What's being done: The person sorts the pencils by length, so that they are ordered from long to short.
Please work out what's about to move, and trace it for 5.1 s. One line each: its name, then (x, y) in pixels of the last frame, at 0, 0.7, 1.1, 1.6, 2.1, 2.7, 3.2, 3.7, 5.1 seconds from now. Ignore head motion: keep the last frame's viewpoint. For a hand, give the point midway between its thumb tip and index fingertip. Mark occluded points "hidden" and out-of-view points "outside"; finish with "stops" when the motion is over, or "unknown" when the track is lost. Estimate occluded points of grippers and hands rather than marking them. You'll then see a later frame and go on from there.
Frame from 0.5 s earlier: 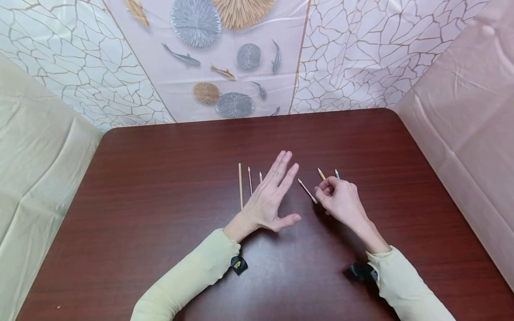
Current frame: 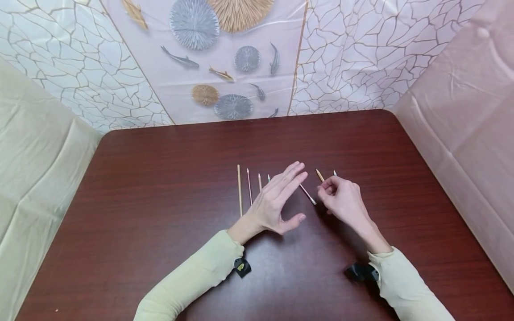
yellow pencil: (324, 181) (324, 181) (324, 181) (324, 181) (324, 181) (324, 181) (324, 181) (344, 193) (344, 194)
left hand: (308, 192) (311, 184) (314, 181) (316, 181) (321, 178) (331, 183) stops
right hand: (325, 189) (330, 189) (335, 187) (339, 184) (345, 183) (349, 182) stops

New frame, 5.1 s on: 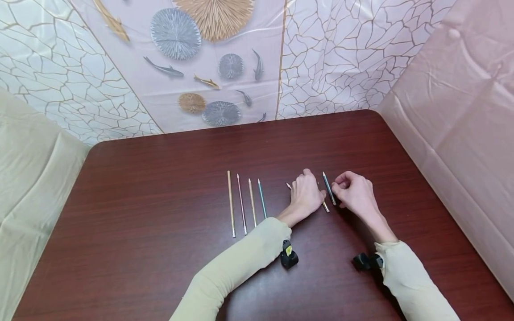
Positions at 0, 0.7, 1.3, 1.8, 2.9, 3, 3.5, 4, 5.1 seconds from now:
yellow pencil: (320, 195) (315, 191) (315, 190) (319, 188) (311, 190) (309, 190) (295, 192) (286, 193) (275, 198)
short blue pencil: (329, 188) (329, 188) (328, 188) (328, 188) (327, 189) (326, 189) (317, 188) (304, 190) (290, 197)
left hand: (322, 184) (323, 187) (322, 189) (325, 184) (317, 186) (315, 186) (301, 189) (291, 189) (279, 194)
right hand: (339, 184) (338, 186) (337, 185) (335, 185) (333, 188) (332, 187) (324, 187) (311, 189) (297, 195)

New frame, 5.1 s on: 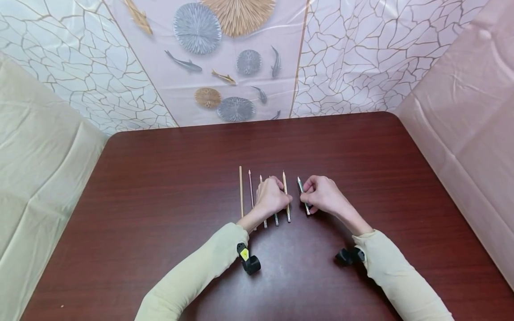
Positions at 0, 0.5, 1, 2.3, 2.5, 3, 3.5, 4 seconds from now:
short blue pencil: (304, 195) (303, 195) (302, 196) (297, 201) stops

